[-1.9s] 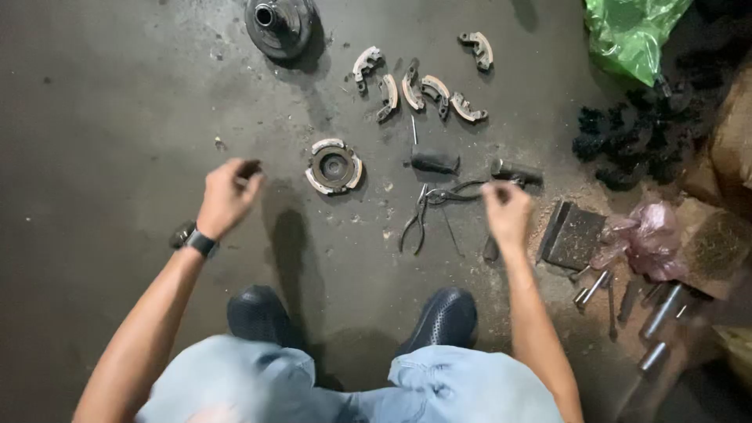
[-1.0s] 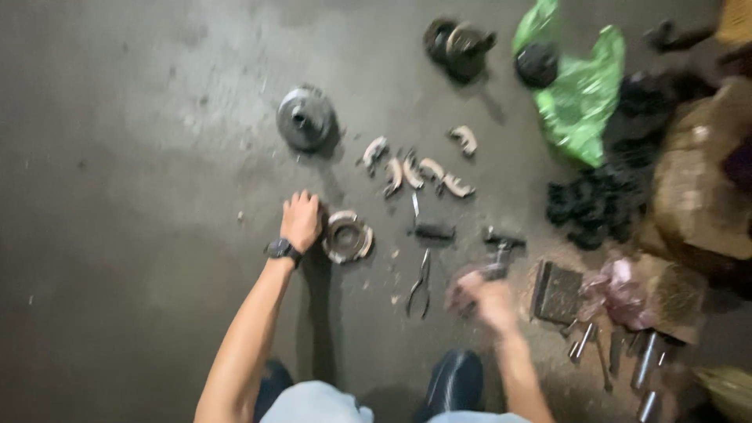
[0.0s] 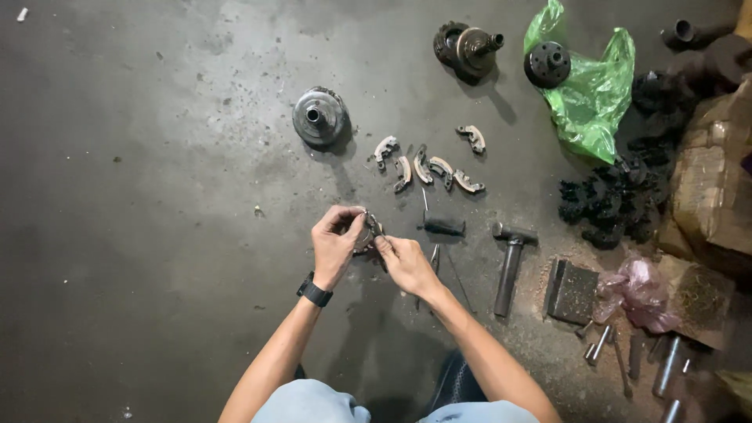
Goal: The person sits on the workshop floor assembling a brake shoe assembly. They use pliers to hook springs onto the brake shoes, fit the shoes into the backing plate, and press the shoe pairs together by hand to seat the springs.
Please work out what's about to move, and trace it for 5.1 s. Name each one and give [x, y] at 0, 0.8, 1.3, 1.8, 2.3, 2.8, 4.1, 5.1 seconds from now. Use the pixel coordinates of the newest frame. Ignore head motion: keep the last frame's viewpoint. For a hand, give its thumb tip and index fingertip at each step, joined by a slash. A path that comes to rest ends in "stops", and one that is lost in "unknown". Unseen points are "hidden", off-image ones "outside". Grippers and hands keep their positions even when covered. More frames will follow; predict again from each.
round three-shoe brake assembly: [362, 233] [362, 233] [362, 233] [362, 233] [371, 234] [382, 228] stops
dark-handled pliers: [376, 229] [376, 230] [377, 229] [404, 258] [393, 268] [400, 260] [399, 260] [403, 268]
left hand: [361, 217]/[360, 214] [367, 227]/[361, 220] [369, 228]/[361, 221] [316, 235]/[315, 225] [369, 262]/[364, 206] [368, 258]/[356, 202] [384, 243]/[383, 242] [380, 253]/[381, 240]
right hand: [377, 238]/[385, 251] [376, 240]/[383, 248] [379, 239]/[386, 254] [400, 264]/[402, 272] [391, 278]/[400, 287] [392, 268]/[400, 273] [392, 269]/[402, 280] [400, 273]/[410, 281]

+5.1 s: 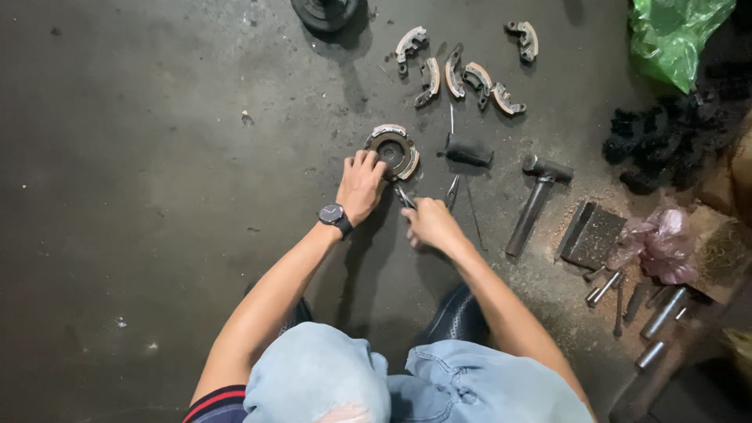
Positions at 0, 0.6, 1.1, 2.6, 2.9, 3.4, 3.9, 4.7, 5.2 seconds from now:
dark-handled pliers: [405, 200] [422, 190] [417, 184] [453, 151] [430, 147] [404, 147] stops
left hand: [382, 182]/[384, 167] [383, 182]/[390, 171] [379, 185]/[391, 169] [349, 148]/[354, 109] [339, 111]/[350, 97] [372, 118]/[371, 113] [384, 138]/[377, 118] [390, 147]/[383, 137] [388, 146]/[383, 140]
right hand: [403, 206]/[413, 216] [416, 175]/[418, 186] [414, 171]/[425, 176] [437, 154]/[437, 152] [420, 159]/[414, 162] [408, 153]/[403, 167] [400, 161]/[404, 172] [402, 164]/[408, 174] [405, 161]/[405, 179]

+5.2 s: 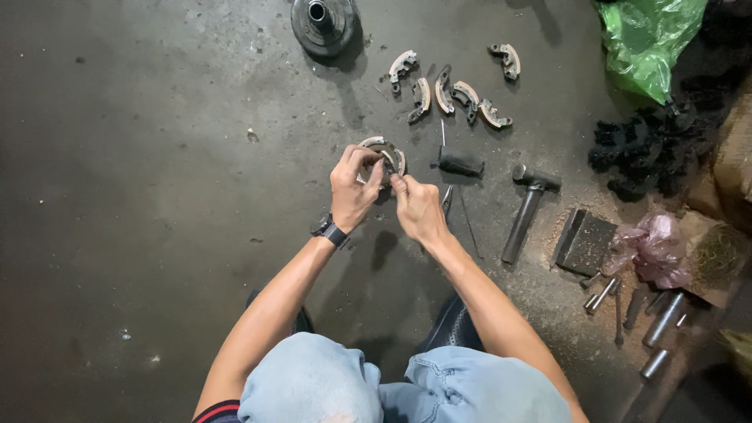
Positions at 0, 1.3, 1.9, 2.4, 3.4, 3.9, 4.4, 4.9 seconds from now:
dark-handled pliers: [390, 165] [401, 201] [398, 203] stops
left hand: [379, 161]/[374, 155] [379, 199]/[389, 133] [311, 172]/[307, 169] [316, 168]/[310, 164] [362, 182]/[357, 180] [374, 185]/[369, 183] [377, 200]/[376, 184] [373, 195]/[371, 185]
right hand: [395, 175]/[397, 192] [393, 209]/[402, 216] [388, 209]/[399, 224] stops

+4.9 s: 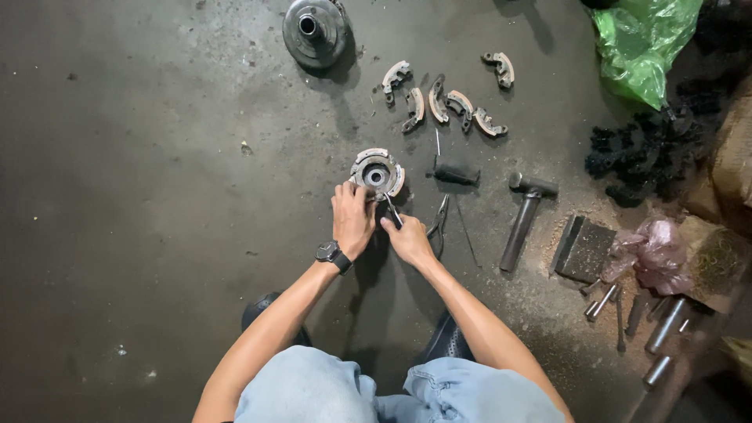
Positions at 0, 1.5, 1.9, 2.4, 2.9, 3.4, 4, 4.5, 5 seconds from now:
dark-handled pliers: [394, 213] [406, 208] [395, 205] [394, 205] [394, 207] [384, 186] [396, 176] [372, 176] [377, 178]
left hand: [373, 203]/[371, 194] [358, 212]/[375, 195] [360, 214]/[374, 197] [359, 213]/[372, 195] [354, 209]/[363, 195] [320, 148]/[321, 138] [333, 141]/[337, 129] [355, 164]/[354, 160] [365, 171]/[359, 166]
right hand: [384, 219]/[394, 229] [400, 204]/[405, 199] [400, 201]/[402, 194] [399, 199]/[402, 197] [391, 203]/[399, 199] [386, 198]/[389, 191] [391, 179]/[385, 177] [374, 182]/[380, 196] [380, 184]/[385, 200]

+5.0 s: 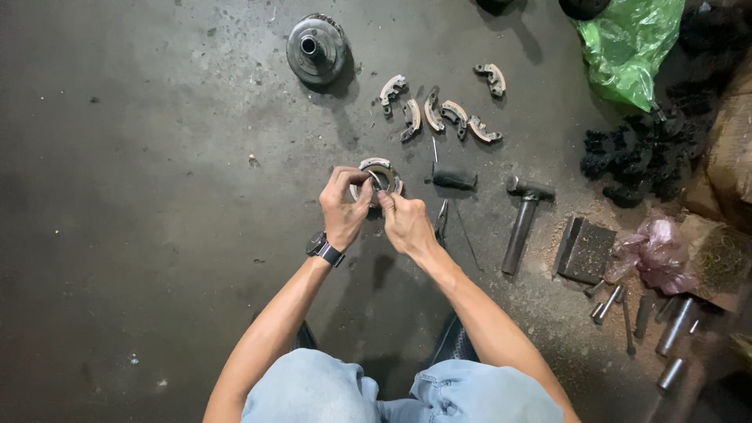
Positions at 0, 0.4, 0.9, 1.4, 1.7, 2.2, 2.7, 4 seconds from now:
dark-handled pliers: [380, 187] [395, 194] [424, 207] [403, 225] [402, 217] [397, 216] stops
left hand: [368, 180]/[362, 176] [347, 182]/[347, 173] [394, 212]/[380, 155] [375, 214]/[384, 152] [379, 211]/[386, 150] [373, 214]/[383, 153] [314, 180]/[309, 175] [381, 194]/[377, 190]
right hand: [382, 193]/[389, 208] [398, 195]/[395, 209] [417, 213]/[416, 224] [400, 233]/[408, 240] [399, 223]/[405, 228] [389, 223]/[397, 227] [390, 217]/[400, 233] [390, 217]/[400, 228]

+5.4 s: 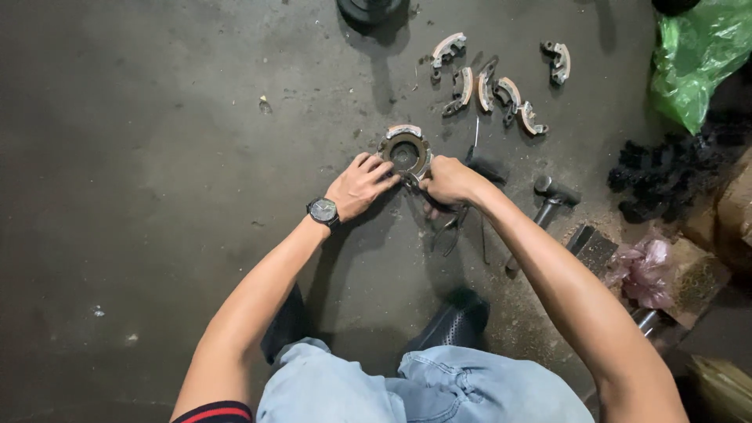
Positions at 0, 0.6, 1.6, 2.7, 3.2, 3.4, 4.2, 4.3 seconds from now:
round three-shoe brake assembly: [404, 154] [404, 154] [406, 152] [420, 179] [606, 126] [714, 65] [720, 36] [720, 36]
dark-handled pliers: [425, 193] [422, 191] [414, 192] [481, 208] stops
left hand: [381, 188]/[398, 175] [379, 190]/[398, 176] [380, 186]/[394, 171] [386, 199]/[398, 175] [389, 169]/[370, 93] [393, 170]/[367, 99] [384, 173]/[369, 115] [381, 169]/[372, 115]
right hand: [422, 184]/[427, 181] [424, 189]/[433, 184] [415, 184]/[428, 185] [398, 196]/[424, 148] [571, 117]/[604, 103] [675, 55]/[739, 51] outside outside

